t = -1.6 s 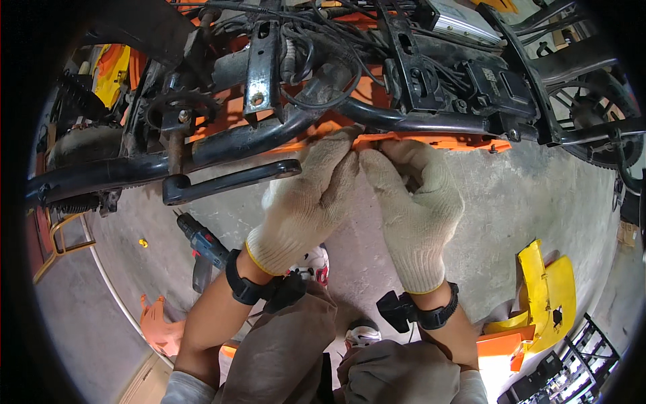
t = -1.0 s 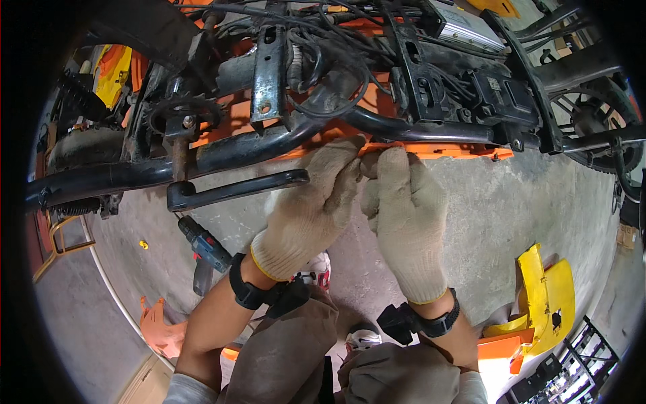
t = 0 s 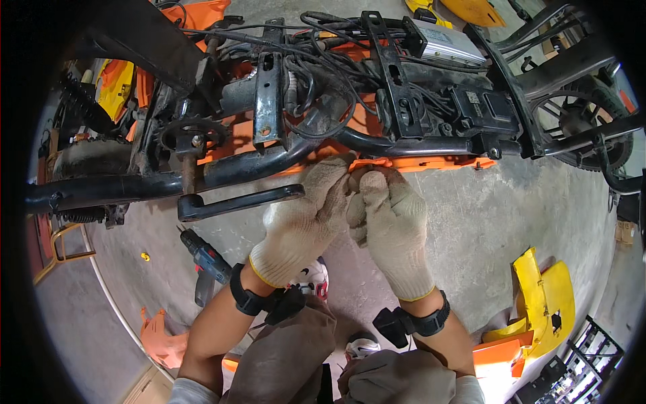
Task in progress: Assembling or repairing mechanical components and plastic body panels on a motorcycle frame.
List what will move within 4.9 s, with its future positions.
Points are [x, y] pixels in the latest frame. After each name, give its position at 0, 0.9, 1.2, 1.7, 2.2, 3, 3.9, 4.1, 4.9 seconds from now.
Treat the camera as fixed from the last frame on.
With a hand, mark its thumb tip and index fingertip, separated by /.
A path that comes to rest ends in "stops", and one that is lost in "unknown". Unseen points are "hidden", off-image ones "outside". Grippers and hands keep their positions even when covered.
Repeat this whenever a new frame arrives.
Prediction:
left hand: [341, 186]/[345, 168] [345, 190]/[341, 162] [352, 192]/[346, 160] [352, 189]/[349, 161] [355, 191]/[356, 167] [352, 200]/[352, 171] [353, 188]/[350, 163] [350, 188]/[352, 170] [327, 222]/[335, 203]
right hand: [370, 168]/[355, 182] [374, 171]/[363, 181] [375, 177]/[365, 188] [370, 186]/[374, 191] [385, 175]/[370, 193] [380, 169]/[361, 192] [368, 181]/[374, 191] [365, 179]/[364, 194] [400, 257]/[405, 255]

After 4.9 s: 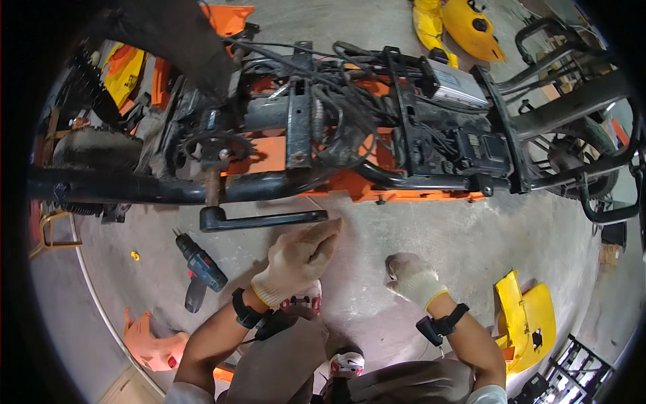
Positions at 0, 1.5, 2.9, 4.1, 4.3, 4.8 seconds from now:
left hand: [328, 240]/[337, 222] [282, 252]/[287, 234] [262, 200]/[236, 188] [255, 189]/[240, 185] stops
right hand: [390, 276]/[395, 274] [325, 267]/[314, 247] [320, 178]/[329, 168] [306, 185]/[309, 172] [298, 187]/[297, 177] [317, 177]/[318, 167]

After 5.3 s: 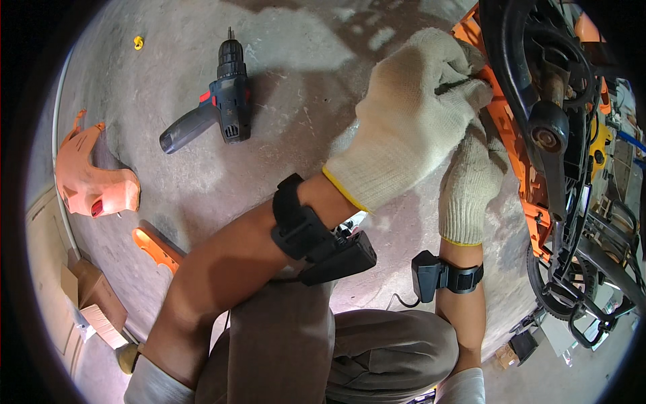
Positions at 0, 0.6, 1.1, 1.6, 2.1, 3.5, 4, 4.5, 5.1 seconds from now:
left hand: [484, 100]/[459, 80] [487, 121]/[483, 106] [478, 112]/[467, 100] [485, 93]/[477, 108] [491, 113]/[482, 111] [476, 121]/[458, 109] [469, 123]/[451, 113] [465, 117]/[476, 108] [473, 106]/[458, 121]
right hand: [467, 122]/[465, 112] [486, 138]/[473, 118] [472, 130]/[466, 118] [480, 142]/[461, 126] [475, 142]/[465, 128] [462, 139]/[466, 132] [464, 141]/[465, 130] [458, 143]/[454, 136] [417, 156]/[434, 131]

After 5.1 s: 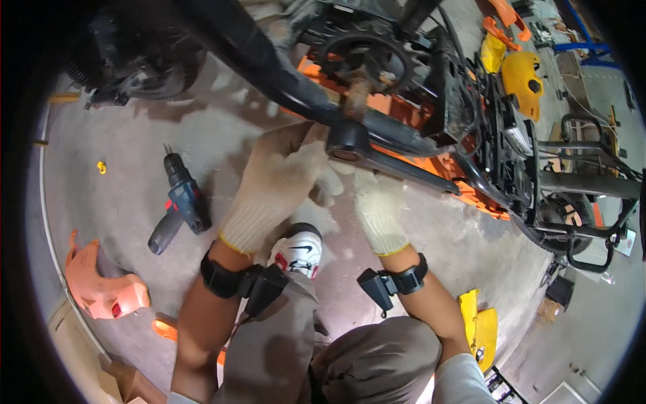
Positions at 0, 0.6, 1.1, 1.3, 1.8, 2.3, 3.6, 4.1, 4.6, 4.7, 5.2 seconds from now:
blue and black cordless drill: [186, 200] [186, 200] [192, 200] [195, 225] [209, 242] [269, 262] [265, 246] [270, 252] [272, 239] [275, 238] [280, 236]
small dark screw: hidden [359, 124] [359, 124] [359, 124] [359, 124] [359, 124] [359, 124] [359, 124] [330, 95] stops
left hand: [335, 138]/[335, 154] [212, 204]/[200, 175] [189, 219]/[175, 197] [204, 245]/[199, 223] [241, 278]/[244, 237] [276, 280]/[269, 240] [249, 219]/[257, 198] [258, 256]/[250, 214] [257, 225]/[268, 207] [254, 229]/[270, 207] [267, 240]/[256, 205]
right hand: [342, 187]/[347, 160] [339, 184]/[330, 189] [340, 197]/[334, 202] [341, 197]/[333, 202] [338, 198]/[333, 207] [297, 216]/[277, 186] [294, 231]/[276, 204] [278, 195]/[280, 163] [283, 168]/[274, 183] [284, 168]/[273, 182] [296, 153]/[282, 147]

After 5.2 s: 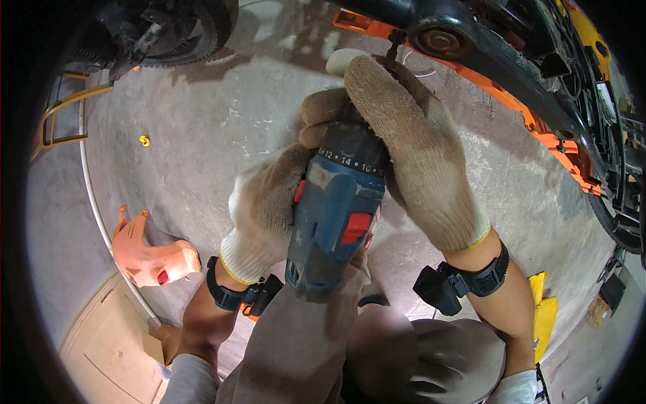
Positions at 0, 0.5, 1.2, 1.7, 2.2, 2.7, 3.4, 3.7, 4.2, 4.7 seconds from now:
blue and black cordless drill: [341, 192] [343, 190] [345, 190] [346, 188] [346, 185] [321, 181] [340, 205] [416, 229] [449, 257] [458, 258]
left hand: [326, 197]/[312, 155] [332, 208]/[318, 158] [326, 206]/[319, 163] [326, 207]/[314, 165] [329, 200]/[321, 162] [345, 233]/[344, 198] [333, 223]/[340, 175] [371, 211]/[402, 181] [382, 261]/[411, 218] [387, 281]/[416, 209]
right hand: [356, 65]/[338, 74] [360, 72]/[331, 68] [365, 62]/[338, 70] [364, 60]/[339, 68] [369, 56]/[341, 68] [365, 52]/[336, 65] [353, 240]/[341, 174] [466, 190]/[431, 158] [497, 195]/[461, 191] [521, 178]/[476, 184]

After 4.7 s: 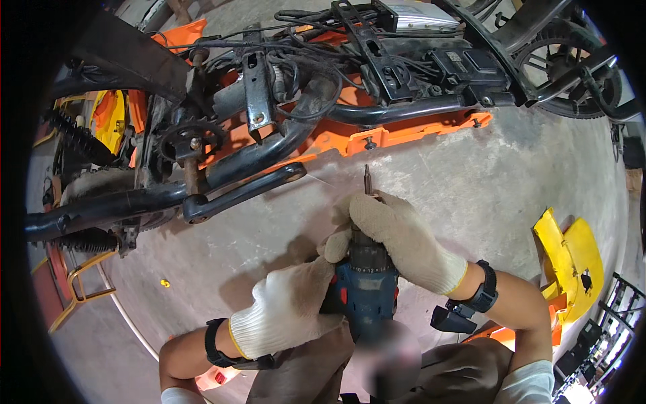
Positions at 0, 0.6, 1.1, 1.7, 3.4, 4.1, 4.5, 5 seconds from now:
blue and black cordless drill: [368, 281] [378, 267] [384, 266] [387, 263] [369, 260] [398, 264] [462, 264] [482, 242]
left hand: [335, 319]/[331, 259] [352, 314]/[338, 224] [360, 312]/[337, 264] [372, 316]/[360, 269] [378, 313]/[379, 278] [413, 317]/[425, 253] [448, 308]/[480, 226] [507, 208]/[498, 196]
right hand: [352, 200]/[337, 224] [364, 179]/[343, 207] [379, 196]/[344, 197] [384, 182]/[340, 200] [377, 165]/[329, 188] [390, 289]/[378, 250] [451, 286]/[447, 249] [449, 258]/[450, 244]

